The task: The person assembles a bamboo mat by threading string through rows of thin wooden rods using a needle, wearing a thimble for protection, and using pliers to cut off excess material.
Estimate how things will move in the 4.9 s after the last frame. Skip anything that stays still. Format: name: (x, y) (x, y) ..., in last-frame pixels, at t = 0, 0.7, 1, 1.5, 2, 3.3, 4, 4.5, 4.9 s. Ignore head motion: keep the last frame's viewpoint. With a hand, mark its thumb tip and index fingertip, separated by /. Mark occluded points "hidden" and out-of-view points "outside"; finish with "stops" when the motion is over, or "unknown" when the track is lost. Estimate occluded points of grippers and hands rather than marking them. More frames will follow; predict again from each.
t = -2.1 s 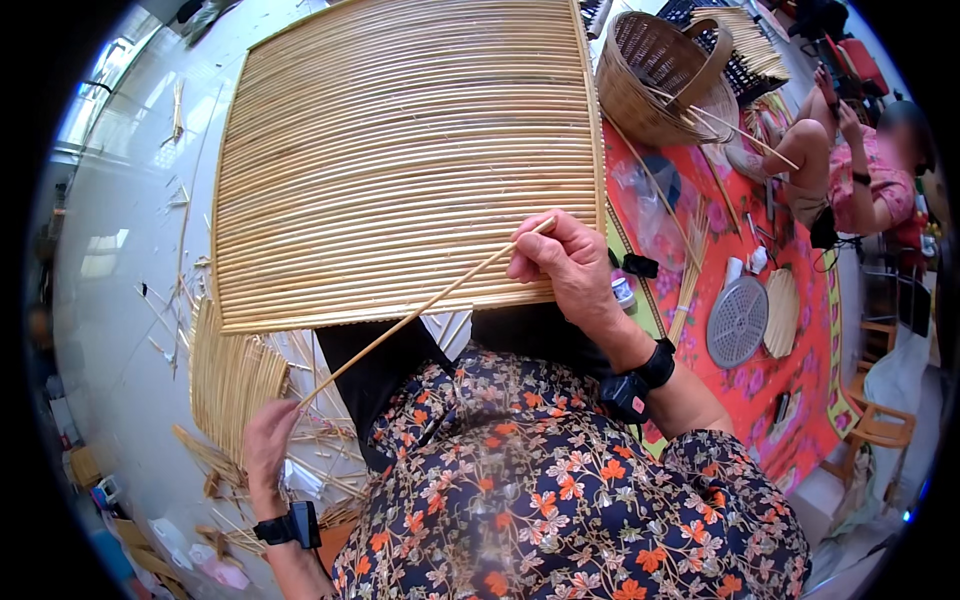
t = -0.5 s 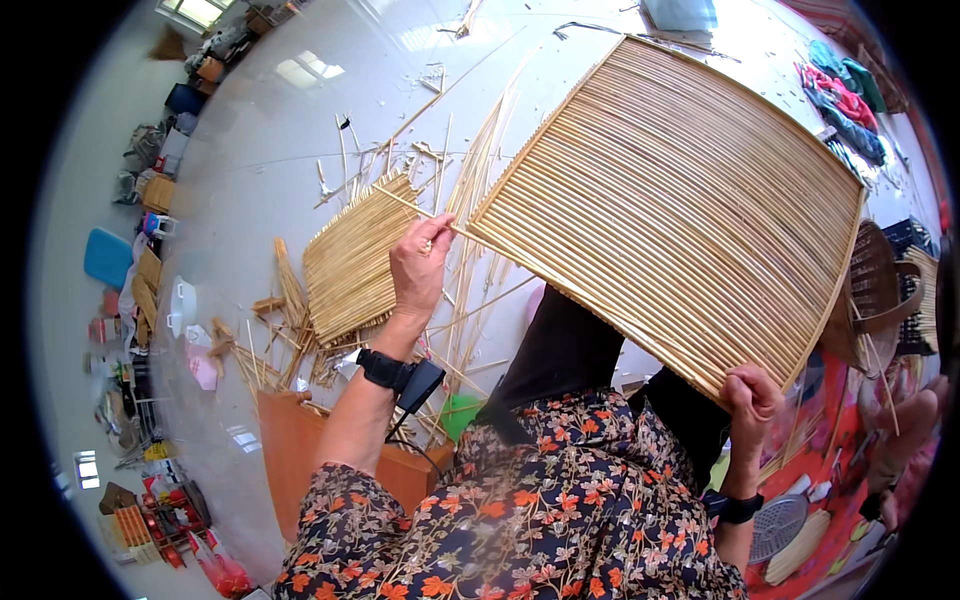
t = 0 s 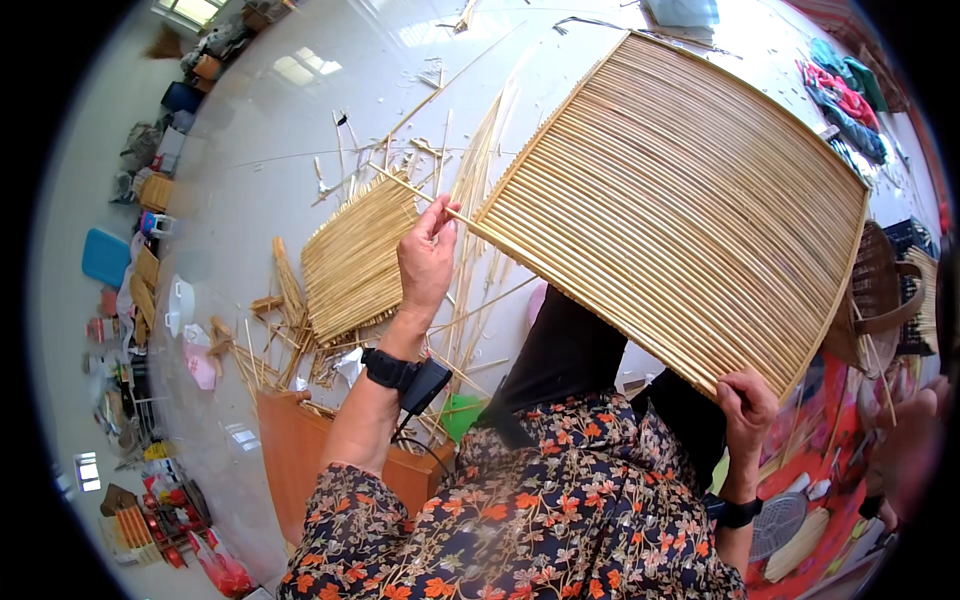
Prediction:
large bamboo rod mat: (686, 202) (711, 251) (729, 279) (732, 285) (720, 272) (694, 252) (689, 241) (695, 265) (692, 265)
thin bamboo rod: (547, 273) (596, 289) (645, 314) (646, 335) (645, 345) (638, 367) (624, 362) (637, 369) (645, 359)
black cutting pliers: hidden hidden hidden hidden hidden (727, 379) (719, 375) (736, 387) (790, 477)
left hand: (452, 222)/(447, 193) (664, 349)/(682, 341) (659, 343)/(683, 334) (651, 343)/(663, 334) (648, 356)/(654, 351) (631, 363)/(629, 361) (613, 358)/(611, 356) (632, 367)/(629, 366) (647, 352)/(637, 355)
right hand: (725, 384)/(723, 384) (720, 380)/(724, 368) (763, 405)/(777, 388) (775, 425)/(798, 402) (779, 401)/(791, 372) (657, 412)/(683, 407) (701, 388)/(732, 391) (725, 387)/(736, 392) (779, 512)/(763, 451)

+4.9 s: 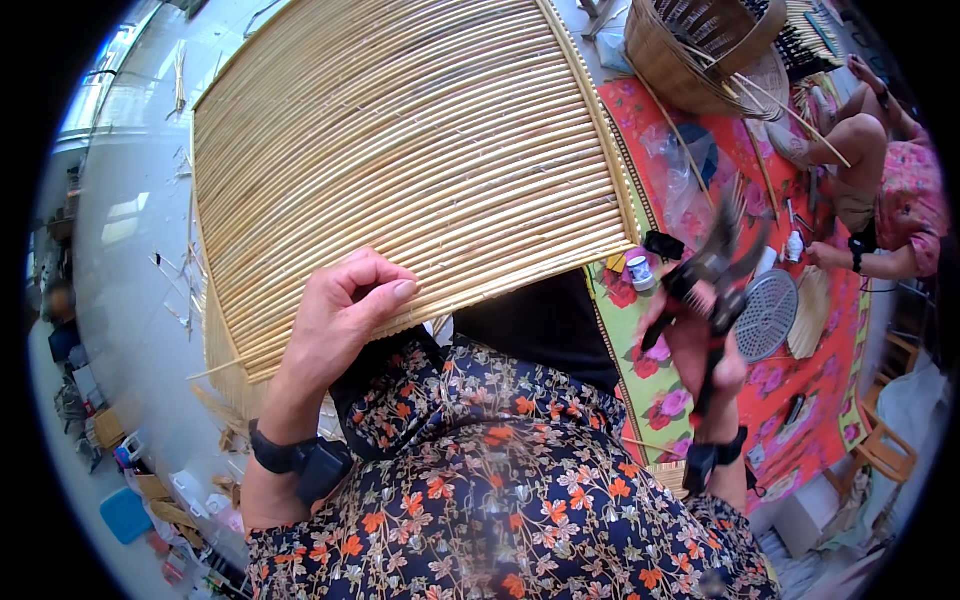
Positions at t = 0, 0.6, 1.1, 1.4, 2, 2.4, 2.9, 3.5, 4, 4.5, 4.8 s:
thin bamboo rod: (417, 291) (393, 298) (393, 297) (391, 299) (388, 301) (386, 303) (383, 304) (372, 297) (355, 300) (349, 323) (349, 334)
black cutting pliers: (713, 292) (568, 327) (568, 321) (563, 320) (567, 341) (554, 341) (544, 326) (679, 293) (642, 311) (644, 328) (644, 328)
left hand: (407, 285)/(410, 291) (430, 275)/(434, 272) (433, 276)/(437, 270) (433, 276)/(437, 270) (429, 279)/(431, 274) (427, 282)/(431, 275) (429, 283)/(433, 276) (412, 282)/(415, 279) (371, 288)/(375, 288) (360, 328)/(366, 320) (364, 339)/(371, 330)
right hand: (716, 350)/(661, 277) (590, 385)/(574, 317) (590, 370)/(580, 311) (588, 367)/(577, 315) (593, 387)/(579, 318) (582, 386)/(570, 324) (570, 373)/(559, 326) (675, 291)/(668, 293) (635, 318)/(655, 327) (618, 235)/(615, 226) (610, 242)/(614, 240)

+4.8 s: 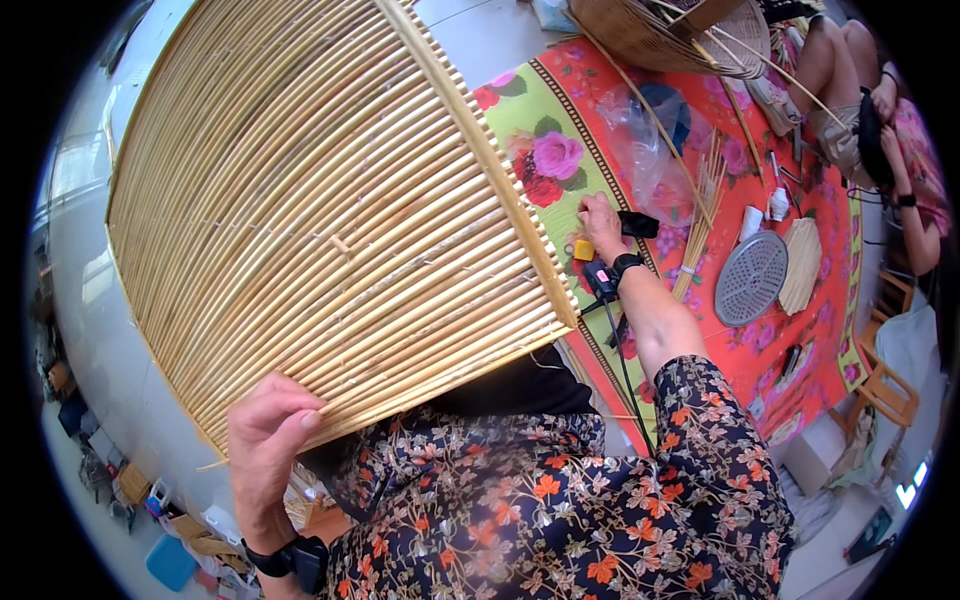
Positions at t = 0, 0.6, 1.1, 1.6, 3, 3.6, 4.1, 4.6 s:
large bamboo rod mat: (307, 217) (295, 257) (296, 268) (278, 295) (278, 287) (283, 287) (278, 286) (289, 289)
thin bamboo rod: (300, 415) (295, 400) (297, 391) (290, 412) (289, 418) stops
left hand: (315, 416)/(319, 406) (329, 375)/(338, 367) (351, 376)/(352, 361) (327, 403)/(329, 391) (341, 404)/(339, 389) (345, 395)/(345, 381) (335, 400)/(327, 385) (351, 400)/(347, 388)
right hand: (579, 216)/(584, 213) (701, 162)/(703, 138) (443, 333)/(428, 323) (430, 342)/(413, 346) (423, 377)/(387, 370) (415, 369)/(384, 352) (416, 359)/(380, 336) (419, 354)/(380, 346)

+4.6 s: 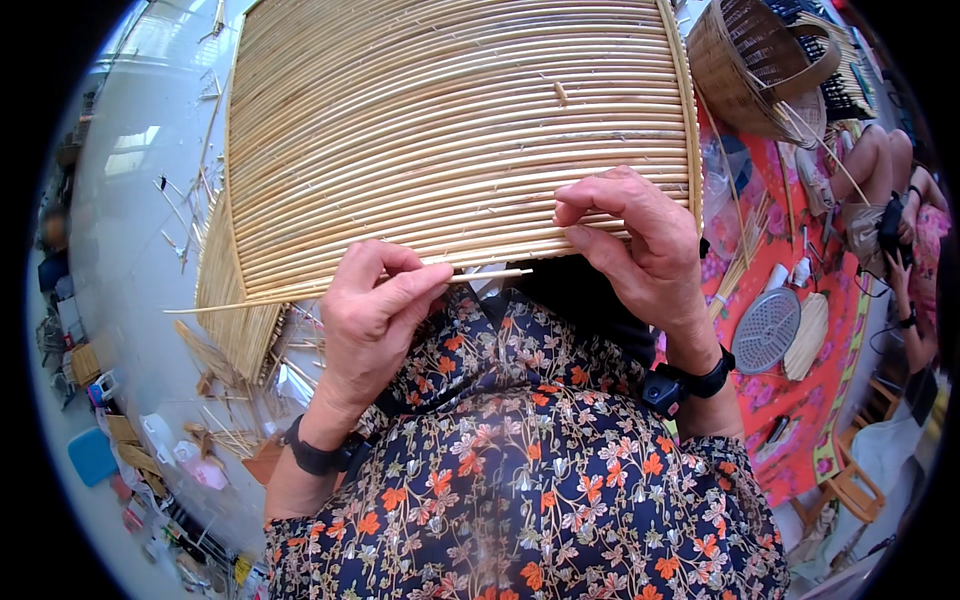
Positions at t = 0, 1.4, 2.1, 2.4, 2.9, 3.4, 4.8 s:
large bamboo rod mat: (458, 120) (455, 124) (458, 123) (461, 122) (458, 123) (453, 123) (392, 130)
right hand: (575, 229)/(563, 191) (570, 233)/(558, 206) (593, 237)/(581, 222) (594, 255)/(588, 243) (590, 260)/(582, 246) (582, 248)/(578, 240) (544, 257)/(545, 253)

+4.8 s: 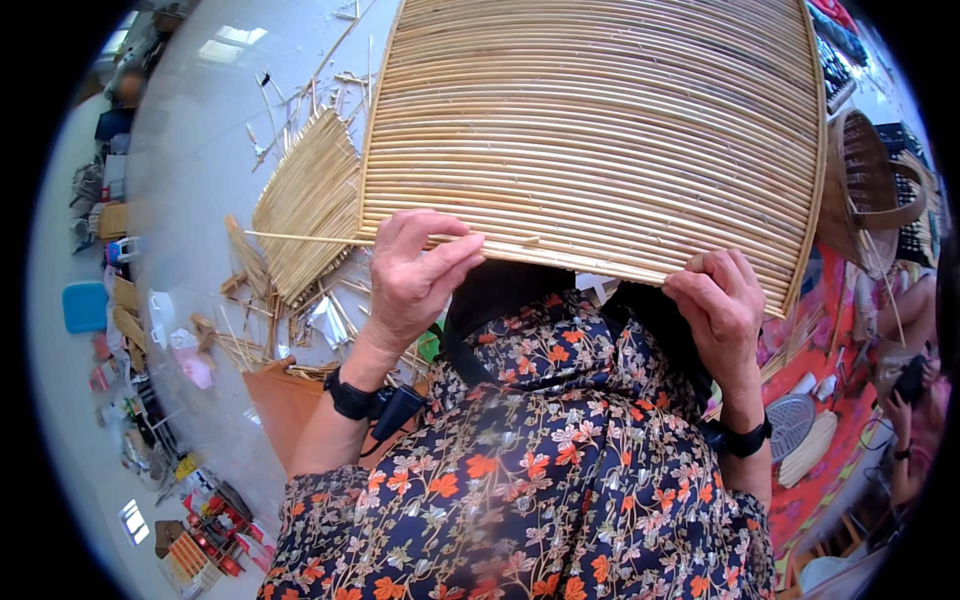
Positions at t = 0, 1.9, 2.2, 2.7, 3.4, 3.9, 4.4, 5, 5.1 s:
large bamboo rod mat: (593, 120) (600, 93) (601, 115) (639, 136) (660, 132) (674, 128) stops
thin bamboo rod: (465, 250) (467, 237) (490, 247) (539, 240) (549, 242) (577, 240) (583, 240) (594, 239) (597, 238)
left hand: (478, 258)/(480, 241) (629, 290)/(652, 278) (604, 276)/(627, 266) (605, 268)/(635, 263) (609, 263)/(639, 253) (621, 256)/(641, 253) (623, 264)/(671, 240) (643, 261)/(696, 247) (645, 261)/(697, 252)
right hand: (674, 288)/(680, 284) (684, 297)/(693, 288) (700, 295)/(710, 272) (712, 289)/(715, 280) (770, 293)/(785, 280) (765, 292)/(763, 260) (754, 281)/(756, 247) (757, 297)/(750, 285) (756, 296)/(748, 286)

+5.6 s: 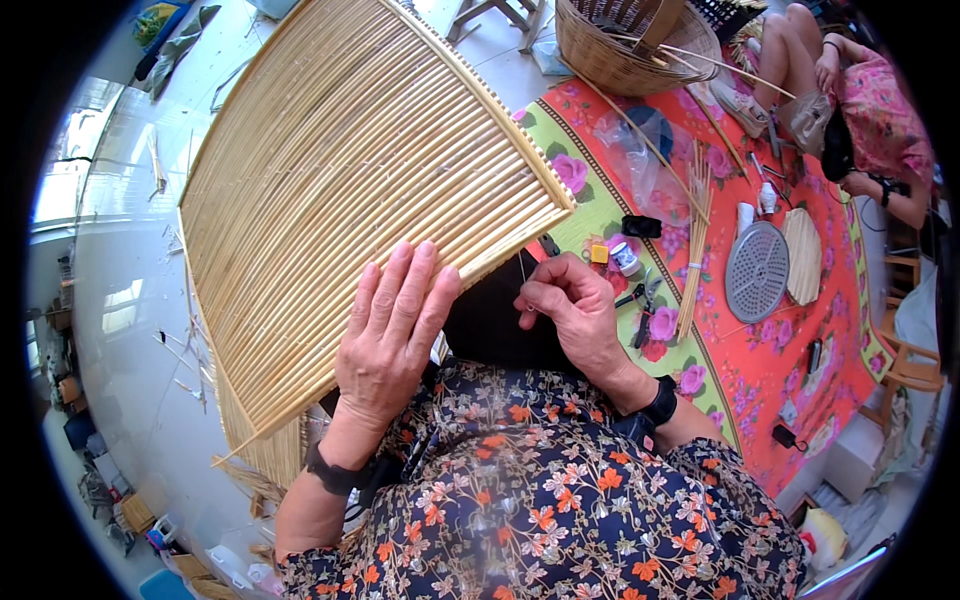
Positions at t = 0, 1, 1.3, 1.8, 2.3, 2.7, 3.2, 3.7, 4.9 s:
large bamboo rod mat: (353, 195) (361, 164) (364, 151) (342, 126) (322, 131) (337, 93) (232, 121) (227, 116) (307, 161)
thin bamboo rod: (367, 348) (300, 287) (290, 277) (268, 261) (248, 300) (233, 283) hidden hidden (281, 317)
needle with white string: (526, 292) (512, 224) (492, 206) (430, 221) (439, 448) (358, 403) (260, 99) (213, 164) (450, 270)
left hand: (427, 307)/(448, 265) (313, 297)/(361, 214) (304, 300)/(308, 211) (274, 301)/(248, 209) (244, 355)/(206, 264) (222, 361)/(182, 275) (210, 339)/(142, 240) (204, 329)/(142, 239) (278, 350)/(286, 271)
right hand: (533, 283)/(533, 279) (535, 232)/(532, 230) (533, 197)/(525, 195) (496, 209)/(497, 211) (580, 505)/(520, 478) (557, 413)/(501, 490) (313, 117)/(293, 95) (259, 183)/(255, 164) (483, 265)/(449, 245)

